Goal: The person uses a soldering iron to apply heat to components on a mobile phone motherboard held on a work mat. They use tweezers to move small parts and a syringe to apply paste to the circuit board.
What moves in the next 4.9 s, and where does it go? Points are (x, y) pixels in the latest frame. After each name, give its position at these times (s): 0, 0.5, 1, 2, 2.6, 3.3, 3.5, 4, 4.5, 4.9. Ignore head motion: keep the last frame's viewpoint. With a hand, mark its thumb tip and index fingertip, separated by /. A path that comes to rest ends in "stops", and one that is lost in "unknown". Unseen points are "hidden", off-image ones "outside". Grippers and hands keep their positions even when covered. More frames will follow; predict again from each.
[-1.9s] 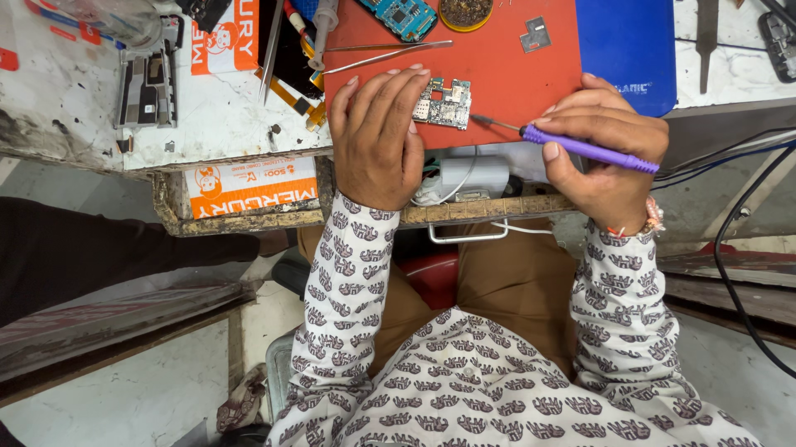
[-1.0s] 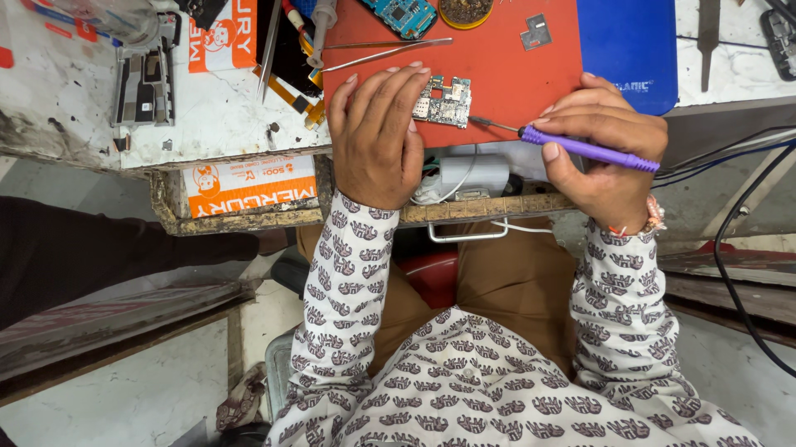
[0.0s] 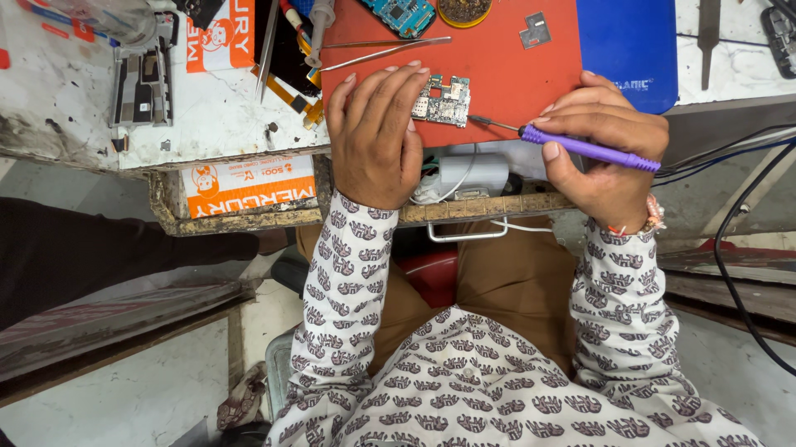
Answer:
purple soldering iron: (566, 143) (565, 140) (588, 120) (589, 45) (588, 51) (587, 78) (584, 81) (588, 82) (587, 79) (587, 76)
left hand: (404, 126)/(420, 68) (405, 125)/(419, 66) (405, 125)/(419, 67) (413, 115)/(404, 60) (410, 112)/(405, 62) (415, 112)/(419, 71) stops
right hand: (545, 138)/(541, 125) (544, 135)/(542, 121) (570, 114)/(570, 93) (585, 40)/(561, 36) (590, 66)/(563, 49) (599, 95)/(562, 76) stops

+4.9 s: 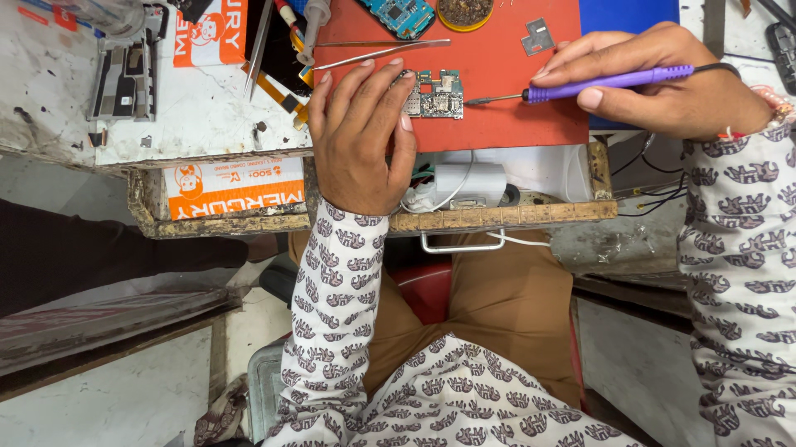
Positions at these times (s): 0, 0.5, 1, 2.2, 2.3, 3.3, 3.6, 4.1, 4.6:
purple soldering iron: (576, 87) (576, 86) (578, 89) (535, 161) (536, 164) (541, 158) stops
left hand: (402, 118)/(408, 78) (402, 117)/(407, 76) (406, 117)/(412, 76) (429, 124)/(410, 72) (429, 124)/(411, 73) (426, 122)/(410, 70) stops
right hand: (585, 107)/(547, 87) (585, 104)/(549, 82) (584, 107)/(549, 91) (523, 157)/(528, 133) (527, 160)/(533, 135) (526, 155)/(531, 132) stops

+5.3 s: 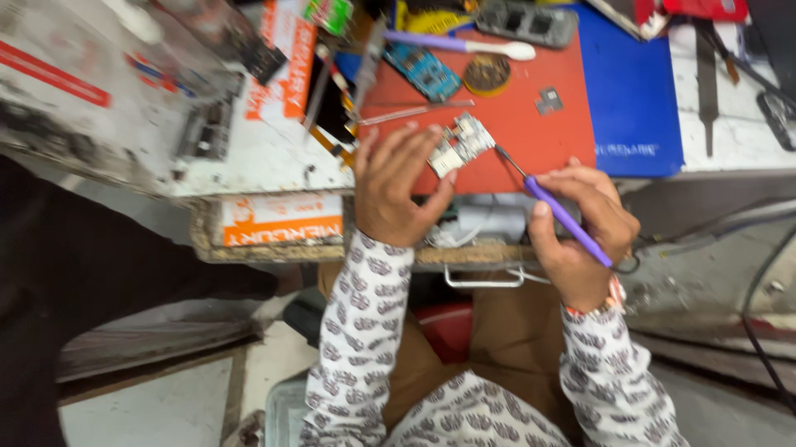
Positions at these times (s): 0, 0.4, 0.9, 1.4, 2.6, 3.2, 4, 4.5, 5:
purple soldering iron: (552, 206) (548, 208) (537, 211) (526, 223) (529, 218) (544, 221) (533, 225) (512, 221) (520, 221)
silver phone motherboard: (461, 144) (459, 149) (453, 158) (451, 162) (453, 164) (466, 168) (456, 165) (433, 161) (443, 162)
left hand: (448, 172)/(435, 126) (447, 175)/(435, 134) (444, 183)/(432, 144) (442, 188)/(432, 150) (443, 187)/(431, 149) (453, 187)/(444, 153) (444, 187)/(433, 150) (425, 185)/(410, 147) (421, 195)/(420, 142)
right hand: (537, 198)/(543, 179) (537, 204)/(540, 183) (524, 212)/(532, 183) (512, 217)/(516, 188) (516, 215)/(522, 191) (530, 214)/(539, 190) (509, 208)/(522, 189) (495, 213)/(504, 193) (499, 206)/(509, 188)

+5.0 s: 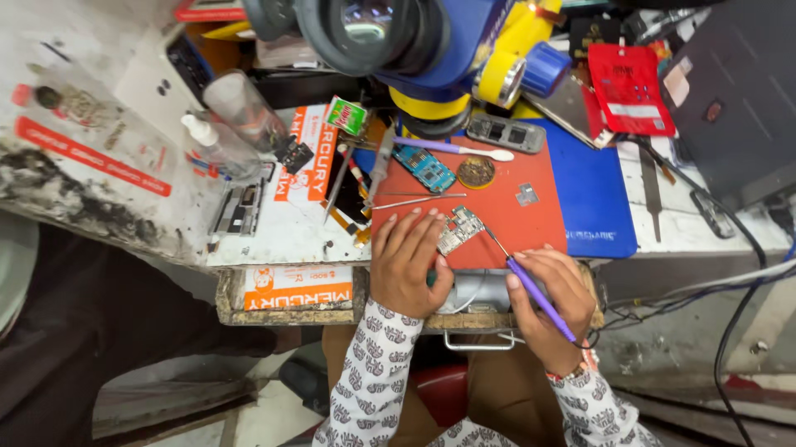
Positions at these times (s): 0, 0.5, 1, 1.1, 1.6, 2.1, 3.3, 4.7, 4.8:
purple soldering iron: (529, 284) (542, 272) stops
translucent paste syringe: (381, 163) (381, 163) (381, 163) (381, 163) (381, 163) (381, 163) (381, 163) (440, 260) (443, 261)
left hand: (438, 258)/(439, 213) (442, 247)/(434, 209) (443, 246)/(435, 209) (442, 245)/(435, 208) (442, 245)/(435, 208) (442, 246)/(434, 211) (445, 251)/(432, 212) (440, 271)/(426, 258) (440, 274)/(431, 256)
right hand: (510, 271)/(518, 256) (524, 262)/(532, 248) (521, 260)/(527, 244) (520, 259)/(526, 243) (515, 261)/(520, 246) (515, 261)/(520, 247) (517, 263)/(521, 249) stops

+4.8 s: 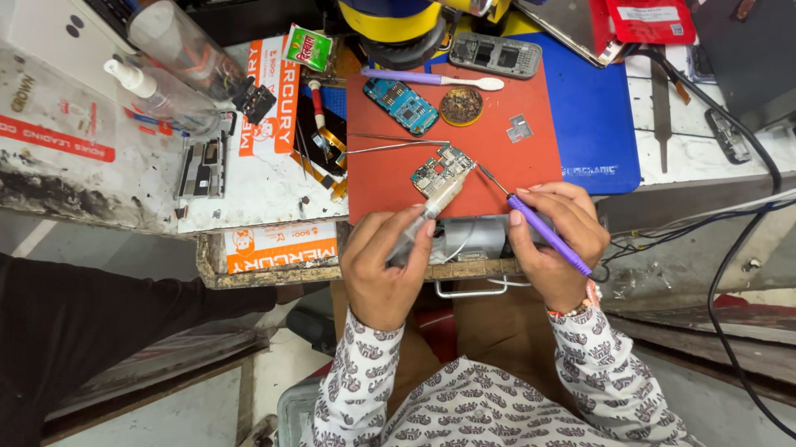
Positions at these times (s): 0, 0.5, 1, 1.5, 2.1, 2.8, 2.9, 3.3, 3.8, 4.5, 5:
translucent paste syringe: (428, 212) (441, 214) (439, 211) (438, 210) (439, 211) (438, 211) (427, 213) (373, 181) (355, 168) (417, 210) (401, 204)
left hand: (425, 227)/(414, 208) (436, 232)/(429, 210) (436, 229)/(429, 208) (433, 226)/(428, 206) (434, 226)/(429, 207) (431, 226)/(425, 211) (423, 225)/(416, 210) (373, 203)/(360, 181) (357, 193)/(344, 173) (396, 229)/(398, 209) (387, 223)/(385, 202)

